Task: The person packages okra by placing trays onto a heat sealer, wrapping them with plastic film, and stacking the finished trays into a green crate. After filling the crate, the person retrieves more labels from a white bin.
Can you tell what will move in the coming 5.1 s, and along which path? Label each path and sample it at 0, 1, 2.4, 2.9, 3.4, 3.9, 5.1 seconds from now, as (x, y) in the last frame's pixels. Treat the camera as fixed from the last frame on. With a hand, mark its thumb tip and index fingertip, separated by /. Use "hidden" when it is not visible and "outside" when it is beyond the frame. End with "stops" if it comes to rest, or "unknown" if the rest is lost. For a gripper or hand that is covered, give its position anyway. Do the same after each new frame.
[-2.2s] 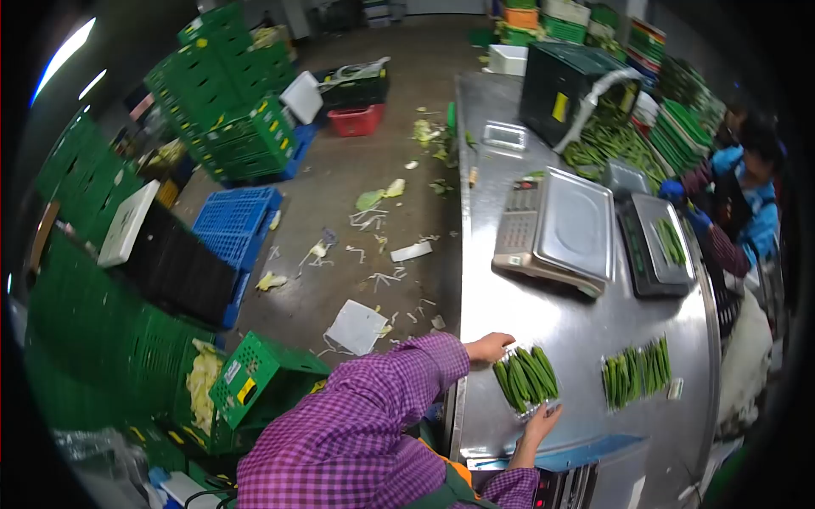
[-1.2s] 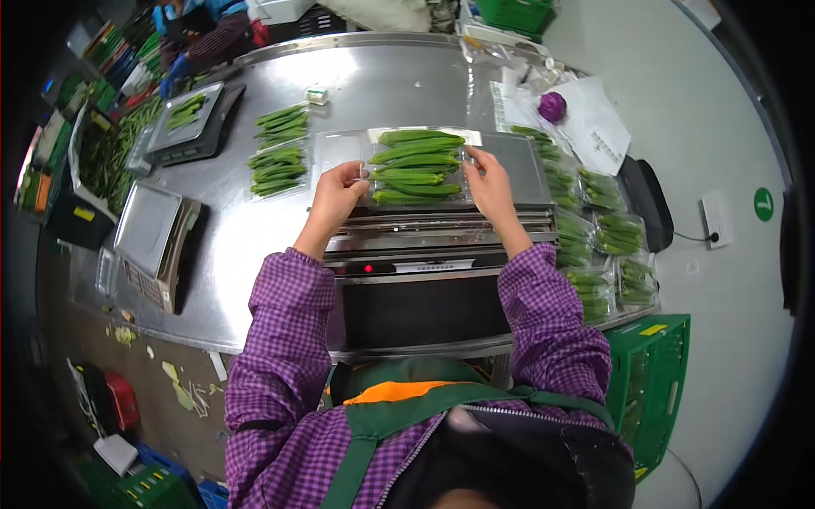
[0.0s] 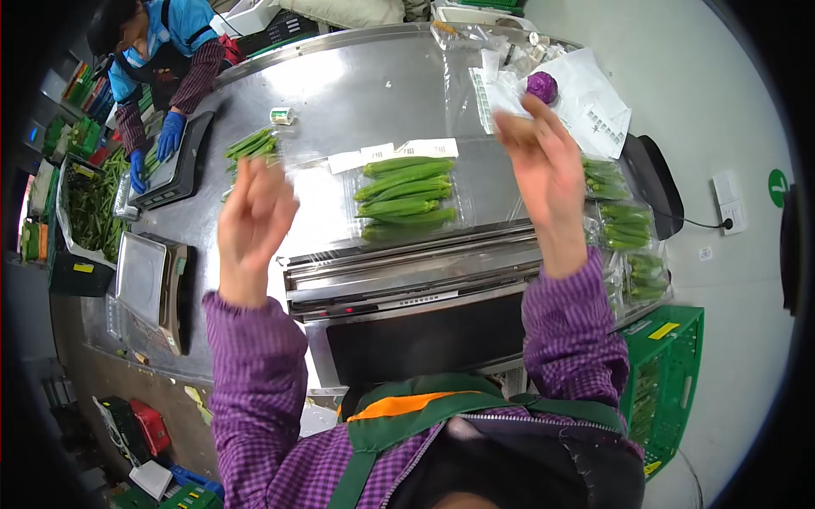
clear tray of okra: (405, 197) (422, 335) (436, 420) (471, 374) (564, 136) (526, 126) (526, 126)
clear tray of okra: (156, 155) (156, 155) (156, 155) (156, 155) (156, 155) (156, 155) (246, 233)
clear plastic wrapping film: (397, 185) (415, 264) stops
left hand: (239, 163)/(250, 179) (362, 320)/(375, 324) (380, 426)/(386, 413) (422, 386)/(434, 372) (437, 335)/(439, 323) (389, 316)/(385, 307) (193, 259)/(200, 250)
right hand: (537, 125)/(515, 103) (479, 304)/(470, 316) (454, 427)/(434, 422) (536, 349)/(525, 326) (605, 134)/(599, 129) (561, 122)/(559, 121) (263, 229)/(264, 220)

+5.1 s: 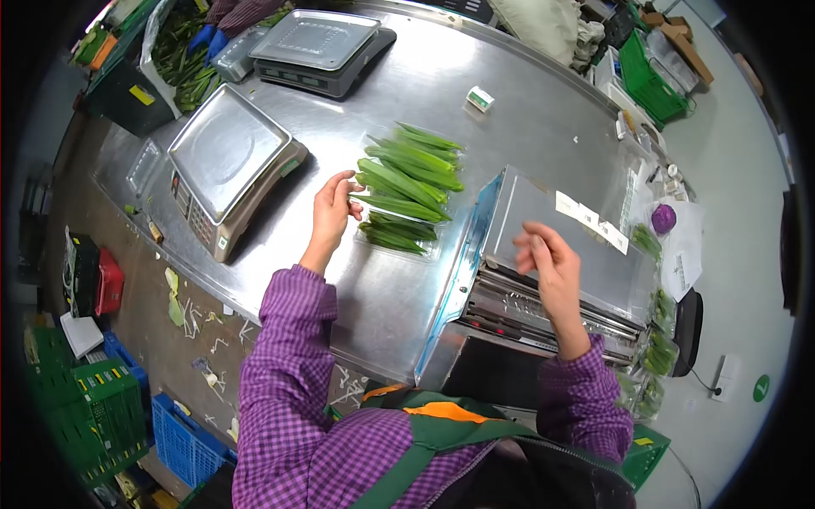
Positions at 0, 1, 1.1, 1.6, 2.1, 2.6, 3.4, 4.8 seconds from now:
clear tray of okra: (402, 186) (603, 277) (604, 275) (612, 281) (612, 281) (612, 272) (536, 392) (548, 450)
clear plastic wrapping film: (522, 303) (522, 303) (522, 303) (531, 305) (563, 318) (546, 284) (550, 310) (550, 310)
left hand: (346, 181)/(355, 175) (558, 274)/(559, 253) (560, 278)/(559, 256) (526, 308)/(519, 296) (573, 339)/(569, 342) (589, 220)/(580, 222) (524, 364)/(513, 374) (539, 457)/(537, 441)
right hand: (534, 239)/(525, 225) (630, 284)/(629, 279) (629, 287)/(628, 277) (621, 341)/(627, 340) (674, 340)/(673, 331) (639, 255)/(630, 248) (582, 383)/(562, 387) (591, 434)/(572, 432)

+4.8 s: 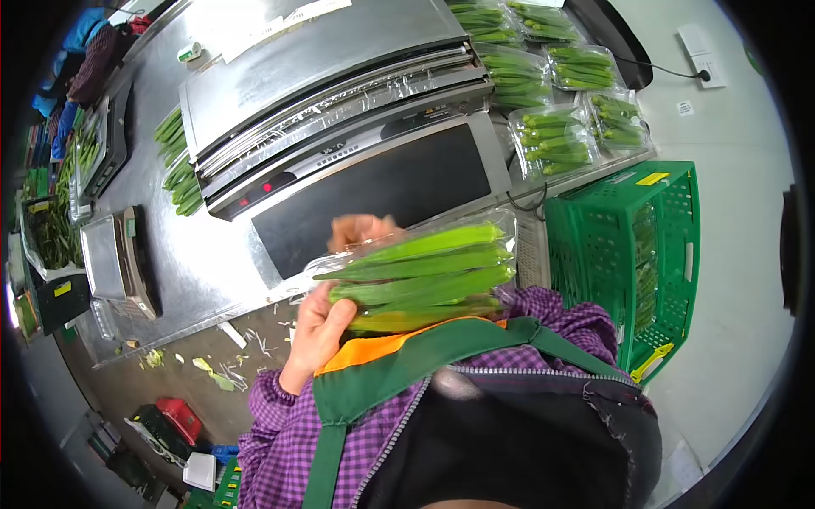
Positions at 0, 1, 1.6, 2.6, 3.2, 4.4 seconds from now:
clear tray of okra: (418, 275) (555, 139) (561, 132) stops
clear tray of okra: (183, 187) (183, 187) (183, 187) (162, 271) (292, 57) (289, 52)
clear plastic wrapping film: (341, 115) (341, 115) (341, 115) (341, 115) (341, 115) (307, 93)
left hand: (347, 301)/(358, 275) (454, 227)/(457, 212) (168, 230)/(167, 229) (157, 310)/(149, 299) (236, 97)/(232, 83) (220, 31)/(225, 31)
right hand: (421, 217)/(355, 238) (598, 112)/(594, 106) (394, 101)/(380, 92) (175, 259)/(161, 224) (331, 32)/(343, 6) outside

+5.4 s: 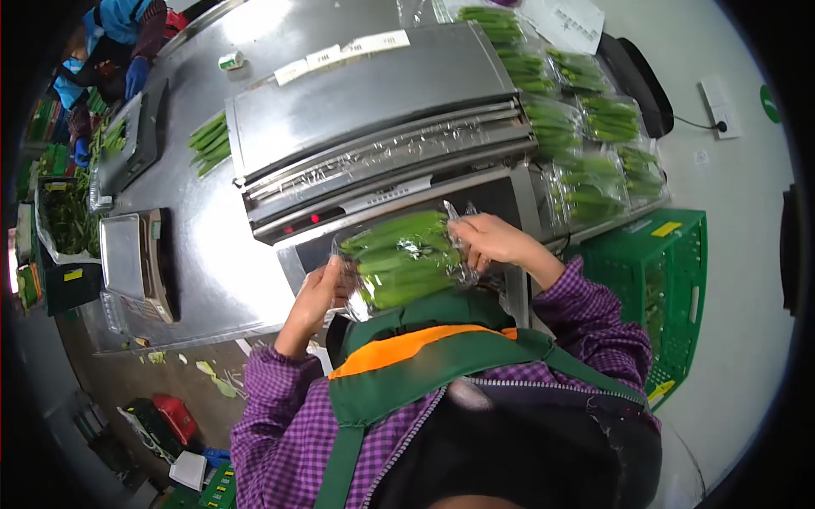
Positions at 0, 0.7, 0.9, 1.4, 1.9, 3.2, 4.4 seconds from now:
clear tray of okra: (400, 260) (413, 294) (417, 297) (442, 307) (552, 145) hidden hidden
clear tray of okra: (210, 141) (210, 141) (210, 141) (210, 141) (210, 141) (210, 141) (224, 206)
left hand: (333, 255)/(351, 272) (373, 311)/(379, 307) (395, 327)/(405, 318) (369, 328)/(384, 333) (475, 252)/(482, 234) (192, 179)/(189, 176) (175, 273)/(165, 248)
right hand: (451, 225)/(453, 242) (459, 290)/(451, 282) (450, 323)/(431, 317) (478, 268)/(426, 273) (619, 148)/(603, 136) (470, 121)/(464, 114) (257, 201)/(248, 171)

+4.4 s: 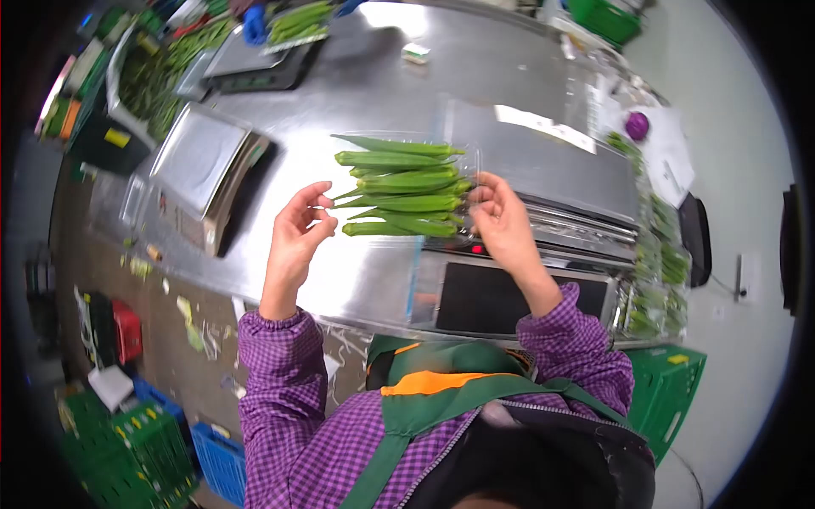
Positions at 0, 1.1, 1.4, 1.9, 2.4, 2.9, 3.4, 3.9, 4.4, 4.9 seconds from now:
clear tray of okra: (402, 188) (554, 172) (558, 172) (576, 172) (576, 172) (547, 172) (568, 237) (531, 315) (517, 348) (547, 388)
clear plastic wrapping film: (560, 229) (560, 229) (560, 229) (538, 227) (558, 244) (531, 199) (532, 211) (534, 222) stops
left hand: (335, 223)/(331, 188) (526, 129)/(533, 128) (528, 133)/(539, 131) (480, 204)/(471, 197) (507, 246)/(499, 229) (531, 107)/(522, 109) (533, 201)/(529, 226) (496, 294)/(491, 310) (441, 341)/(441, 350) (542, 381)/(549, 368)
right hand: (476, 212)/(477, 180) (599, 160)/(593, 146) (600, 159)/(592, 146) (617, 238)/(623, 243) (646, 238)/(641, 232) (606, 140)/(601, 125) (615, 224)/(599, 233) (571, 302)/(561, 311) (573, 343)/(569, 342) (557, 392)/(531, 390)

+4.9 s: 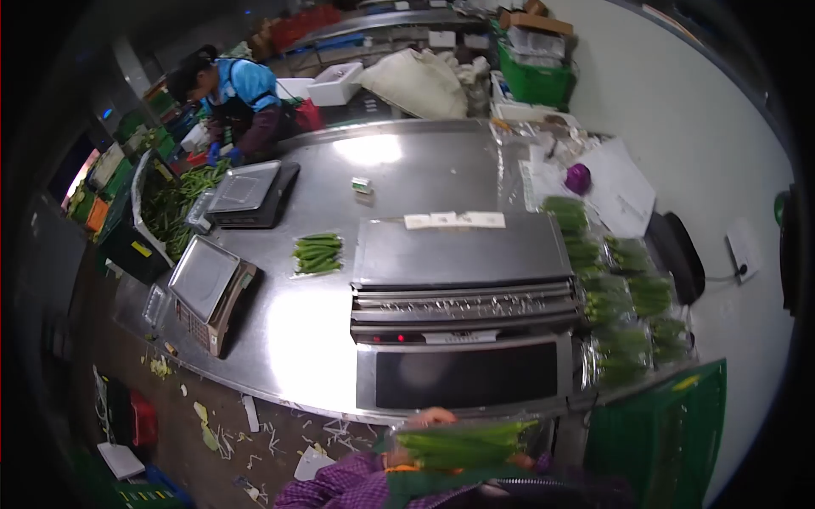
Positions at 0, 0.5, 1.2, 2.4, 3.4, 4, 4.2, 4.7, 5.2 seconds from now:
clear tray of okra: (461, 447) (464, 428) (610, 240) (587, 249) stops
clear tray of okra: (317, 253) (317, 253) (317, 253) (317, 253) (305, 323) (341, 297) (431, 259) (461, 251) (463, 249)
clear plastic wrapping film: (465, 307) (465, 307) (465, 307) (465, 307) (465, 307) (465, 307) (465, 307) (465, 307) (452, 319)
left hand: (444, 437)/(452, 426) (402, 426)/(416, 431) (487, 384)/(492, 378) (307, 311)/(309, 308) (272, 344)/(270, 336) (289, 327)/(287, 315) (374, 281)/(372, 269) (408, 274)/(403, 265) (386, 317)/(379, 299)
right hand: (494, 454)/(476, 457) (565, 387)/(510, 386) (645, 241)/(636, 239) (541, 299)/(536, 294) (330, 334)/(335, 318) (386, 315)/(385, 295) (475, 277)/(477, 264) (510, 270)/(511, 260) (529, 295)/(526, 294)

